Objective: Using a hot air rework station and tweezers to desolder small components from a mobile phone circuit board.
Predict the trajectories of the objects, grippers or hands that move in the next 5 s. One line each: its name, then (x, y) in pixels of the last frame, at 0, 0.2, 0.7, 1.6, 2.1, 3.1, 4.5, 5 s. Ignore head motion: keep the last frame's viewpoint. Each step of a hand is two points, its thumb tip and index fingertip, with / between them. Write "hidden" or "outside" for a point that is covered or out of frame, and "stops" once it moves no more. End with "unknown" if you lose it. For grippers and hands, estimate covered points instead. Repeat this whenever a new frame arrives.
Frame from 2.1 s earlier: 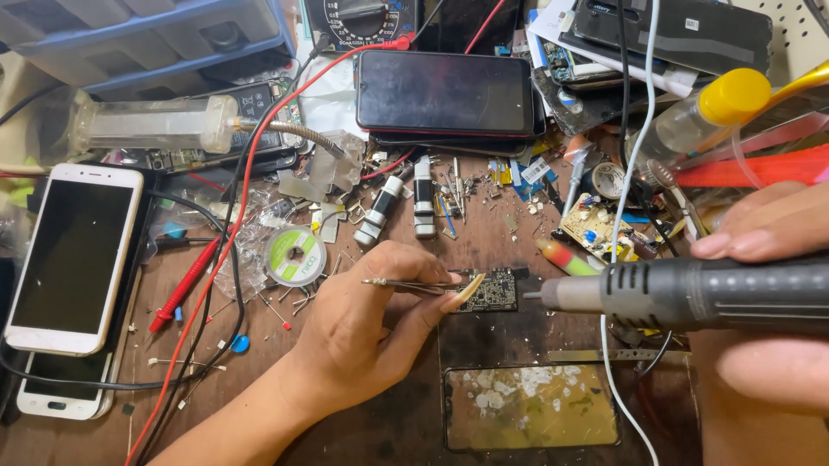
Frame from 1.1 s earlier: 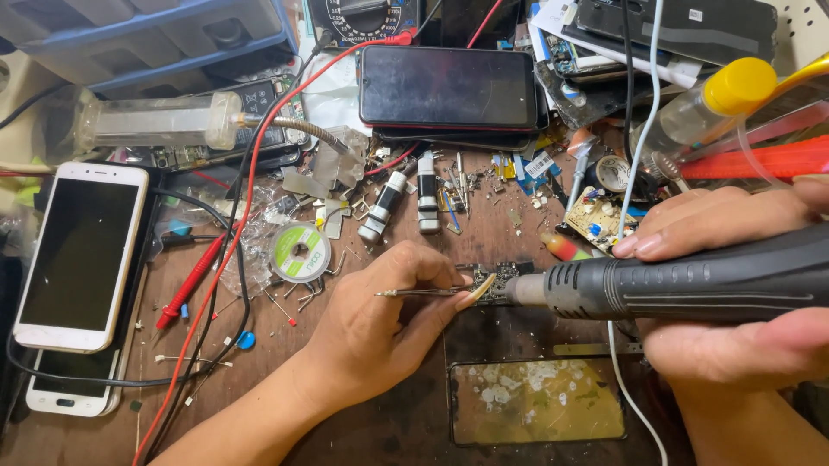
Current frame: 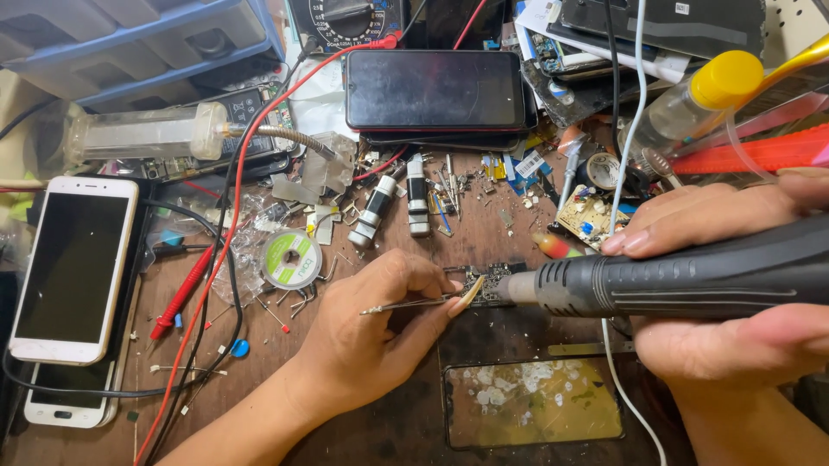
right hand: (824, 341)/(763, 175) outside/(771, 178) (825, 331)/(674, 236) (825, 339)/(760, 177) (816, 349)/(754, 178) (819, 343)/(751, 184) outside/(767, 174) outside/(771, 180)

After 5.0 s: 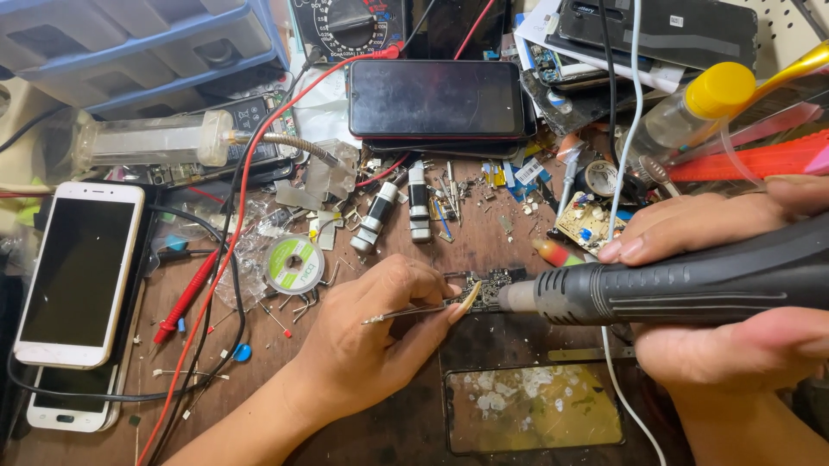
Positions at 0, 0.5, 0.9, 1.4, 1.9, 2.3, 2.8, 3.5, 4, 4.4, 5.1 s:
right hand: (821, 346)/(759, 186) (821, 348)/(701, 210) (821, 350)/(758, 189) (819, 346)/(667, 252) (821, 350)/(757, 192) (817, 343)/(755, 182) (824, 351)/(758, 185) (823, 353)/(756, 182) (823, 348)/(753, 181) (826, 345)/(665, 250) (826, 355)/(751, 185)

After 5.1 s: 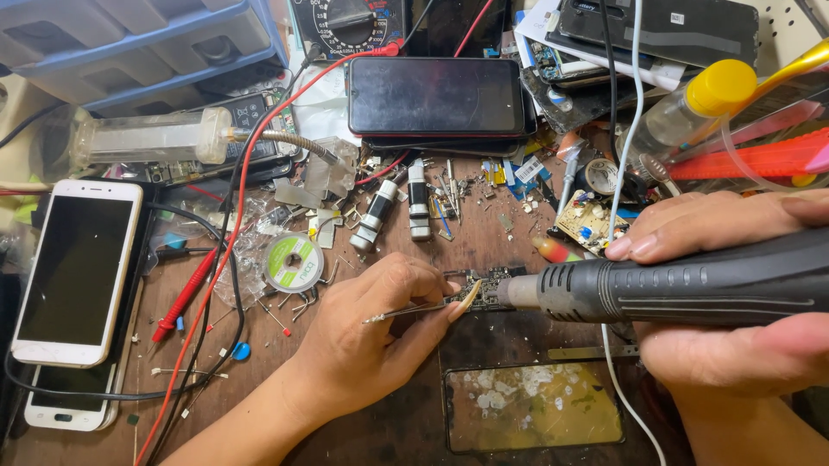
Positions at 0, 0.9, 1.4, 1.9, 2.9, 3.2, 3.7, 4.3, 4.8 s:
metal tweezers: (413, 309) (412, 308) (378, 284) (385, 289) (390, 306) (376, 300) (389, 295) stops
left hand: (454, 306)/(435, 299) (454, 304)/(437, 295) (433, 279)/(416, 274) (437, 286)/(423, 282) (435, 297)/(417, 303) (426, 290)/(400, 295) (427, 290)/(403, 294) (431, 291)/(405, 300) (445, 298)/(419, 296)
right hand: (828, 352)/(753, 182) (816, 346)/(658, 255) (822, 344)/(759, 193) (808, 343)/(674, 221) (810, 343)/(751, 182) (809, 353)/(679, 225) (804, 346)/(650, 251) (801, 338)/(668, 238) (800, 343)/(663, 248)

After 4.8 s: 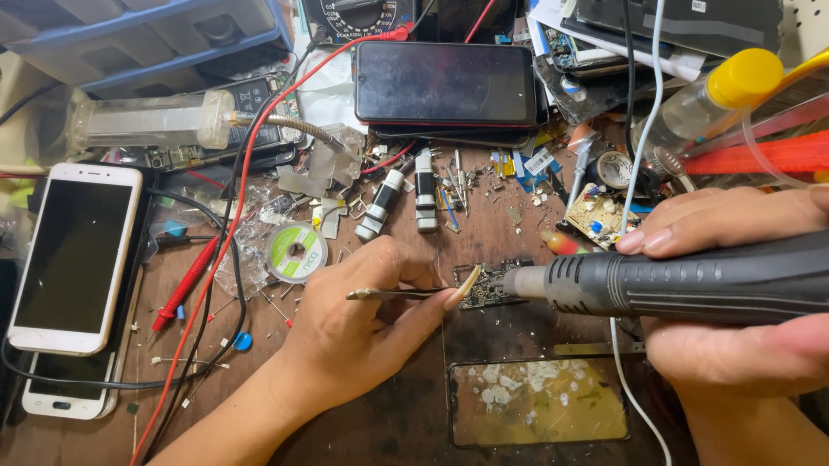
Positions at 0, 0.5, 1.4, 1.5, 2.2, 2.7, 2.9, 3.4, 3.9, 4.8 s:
black hot air gun: (670, 282) (671, 275) (661, 252) (664, 252) (692, 268) (710, 264) (694, 272) (665, 272) (662, 270) (672, 269)
metal tweezers: (399, 294) (384, 271) (378, 266) (381, 267) (386, 275) (403, 284) (393, 290) (398, 293) stops
left hand: (453, 293)/(425, 290) (437, 278)/(413, 266) (436, 274)/(423, 259) (437, 276)/(418, 260) (406, 275)/(420, 257) (424, 284)/(431, 267) (431, 295)/(418, 281) (437, 300)/(426, 280) (441, 303)/(436, 286) (440, 303)/(428, 284)
right hand: outside/(679, 245) outside/(666, 243) (679, 217)/(633, 232) (677, 223)/(634, 232) (691, 240)/(644, 251) (719, 238)/(668, 247) (711, 244)/(663, 259) (689, 249)/(628, 265) (706, 229)/(634, 250) (681, 245)/(631, 264)

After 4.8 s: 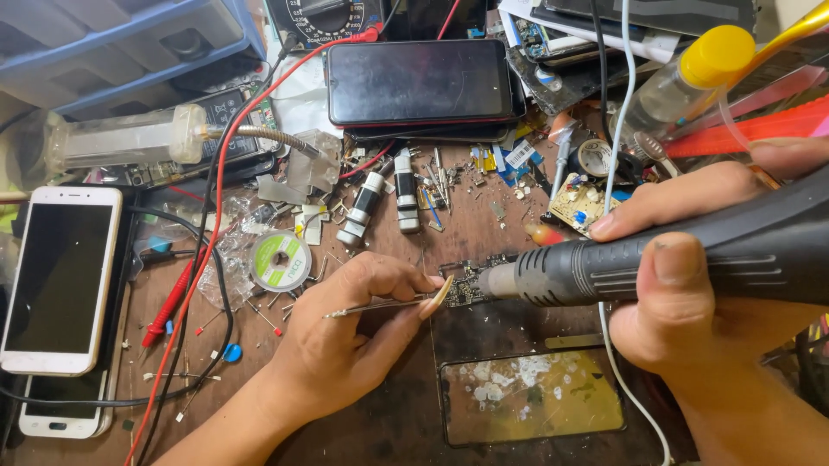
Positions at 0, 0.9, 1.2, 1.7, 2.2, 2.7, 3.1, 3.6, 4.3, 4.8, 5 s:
black hot air gun: (650, 263) (639, 265) stops
right hand: (655, 239)/(611, 259) (628, 248)/(596, 269) (623, 258)/(588, 265) (648, 230)/(604, 258) (622, 250)/(593, 252) (628, 238)/(604, 265) (633, 235)/(601, 265) (628, 240)/(598, 269) (631, 246)/(620, 253) (622, 251)/(600, 274) (623, 241)/(642, 234)

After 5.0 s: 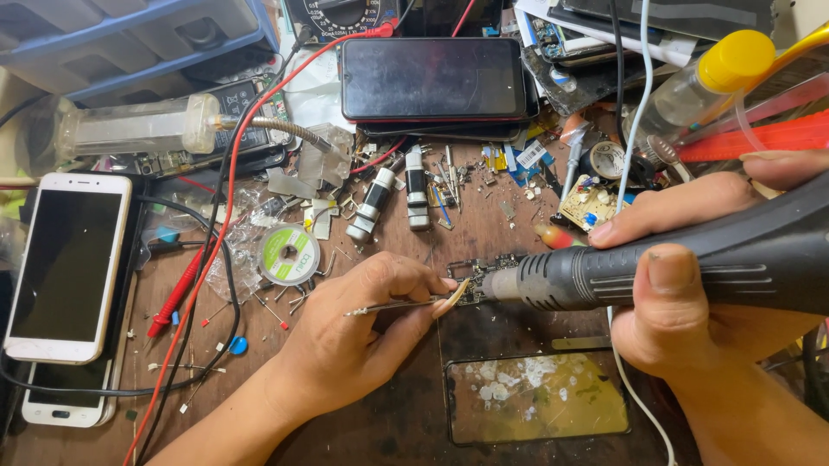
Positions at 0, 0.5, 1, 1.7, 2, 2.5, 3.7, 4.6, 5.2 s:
right hand: (641, 241)/(657, 236) (644, 244)/(610, 262) (653, 227)/(626, 256) (648, 240)/(614, 267) (650, 228)/(614, 252) (662, 230)/(617, 244) (656, 231)/(607, 252) (670, 233)/(622, 259) (656, 232)/(609, 267)

